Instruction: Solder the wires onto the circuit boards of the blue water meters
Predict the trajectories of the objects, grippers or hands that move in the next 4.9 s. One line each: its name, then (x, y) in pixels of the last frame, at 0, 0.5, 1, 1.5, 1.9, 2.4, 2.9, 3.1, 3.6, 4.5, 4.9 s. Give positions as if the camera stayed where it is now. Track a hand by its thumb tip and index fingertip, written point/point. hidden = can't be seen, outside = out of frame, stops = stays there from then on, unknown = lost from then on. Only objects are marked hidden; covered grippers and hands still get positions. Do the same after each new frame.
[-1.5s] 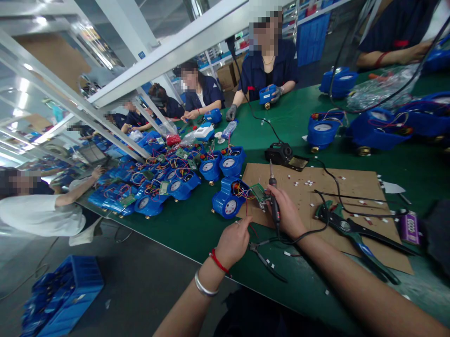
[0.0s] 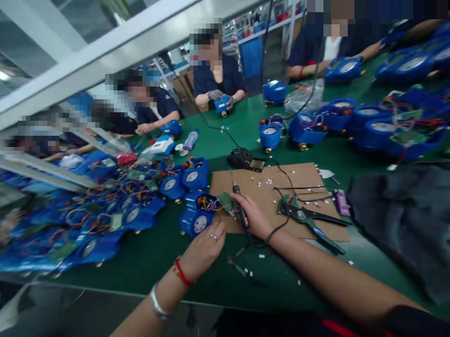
black soldering iron: (240, 208) (239, 208) (239, 208) (239, 209) (238, 208) (238, 207) (237, 208) (238, 207) (262, 212) (266, 215) (265, 215)
thin red and black wire: hidden (237, 236) (239, 233) (224, 215) (224, 213) (224, 212) (222, 212) (222, 212) hidden hidden hidden
left hand: (217, 239)/(226, 233) (228, 240)/(231, 236) (233, 236)/(237, 235) (221, 216)/(224, 213) (221, 214)/(226, 211) (221, 215)/(224, 211) stops
right hand: (240, 214)/(231, 195) (237, 214)/(230, 197) (236, 213)/(229, 197) (237, 213)/(229, 197) (237, 212)/(229, 197) (236, 212)/(228, 196) (234, 212)/(227, 196) (233, 213)/(228, 196) (252, 211)/(253, 205) (250, 214)/(251, 211) (249, 216)/(250, 212)

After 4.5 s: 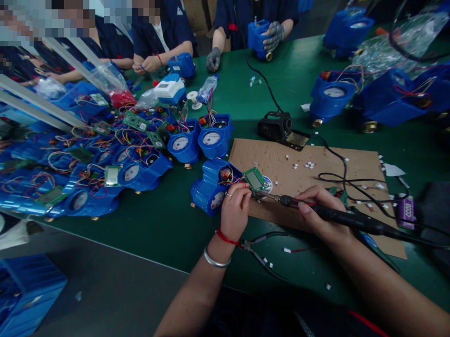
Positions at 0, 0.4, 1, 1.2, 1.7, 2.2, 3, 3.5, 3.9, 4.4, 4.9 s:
black soldering iron: (328, 213) (326, 214) (324, 215) (313, 209) (280, 200) (277, 201) (278, 202) (277, 202) (278, 202) (278, 199) (296, 201)
left hand: (249, 194)/(253, 193) (249, 194)/(253, 194) (249, 194)/(253, 194) (249, 194)/(254, 194) (247, 196)/(254, 196) (242, 215)/(257, 199) (250, 232)/(261, 218) (259, 217)/(255, 217) (252, 206)/(257, 203) (251, 197)/(253, 199) (248, 197)/(251, 198)
right hand: (297, 206)/(298, 202) (295, 208)/(297, 203) (301, 210)/(301, 200) (293, 206)/(292, 200) (268, 197)/(267, 181) (270, 205)/(266, 184) (272, 205)/(267, 185) (271, 206)/(267, 185) (272, 204)/(267, 185) (270, 201)/(266, 183) (278, 203)/(283, 178)

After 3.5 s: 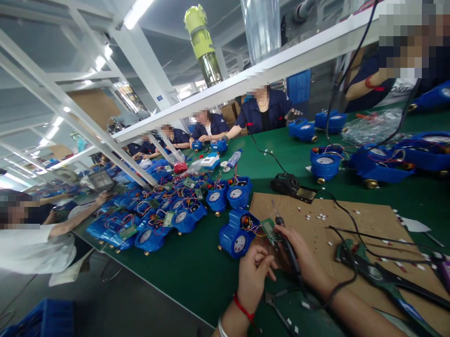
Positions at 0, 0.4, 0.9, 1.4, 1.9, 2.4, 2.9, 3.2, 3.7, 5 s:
black soldering iron: (288, 246) (287, 246) (287, 243) (296, 241) (330, 248) (306, 251) (296, 250) (315, 257) (329, 257) (326, 251)
left hand: (272, 256)/(269, 257) (266, 246)/(270, 244) (266, 241)/(268, 242) stops
right hand: (284, 250)/(276, 230) (284, 248)/(276, 230) (282, 246)/(275, 228) (285, 244)/(283, 223) (312, 241)/(311, 241) (294, 249)/(288, 234) (289, 250)/(282, 231) (300, 255)/(300, 233) (305, 251)/(303, 246) (303, 244)/(301, 243)

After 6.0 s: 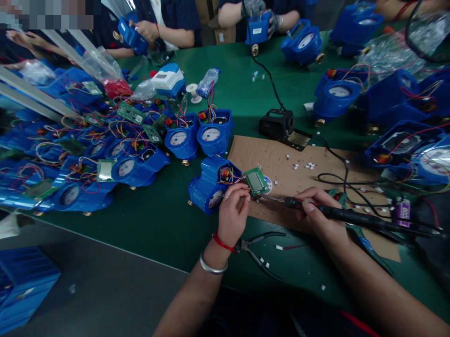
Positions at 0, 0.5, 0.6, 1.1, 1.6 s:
black soldering iron: (332, 213) (329, 214) (329, 214) (328, 216) (294, 216)
left hand: (248, 198)/(251, 196) (248, 198)/(251, 196) (248, 198)/(251, 196) (246, 198)/(249, 195) (237, 207)/(239, 199)
right hand: (302, 204)/(298, 201) (300, 204)/(295, 202) (301, 205)/(296, 202) (304, 208)/(301, 196) (281, 209)/(280, 193)

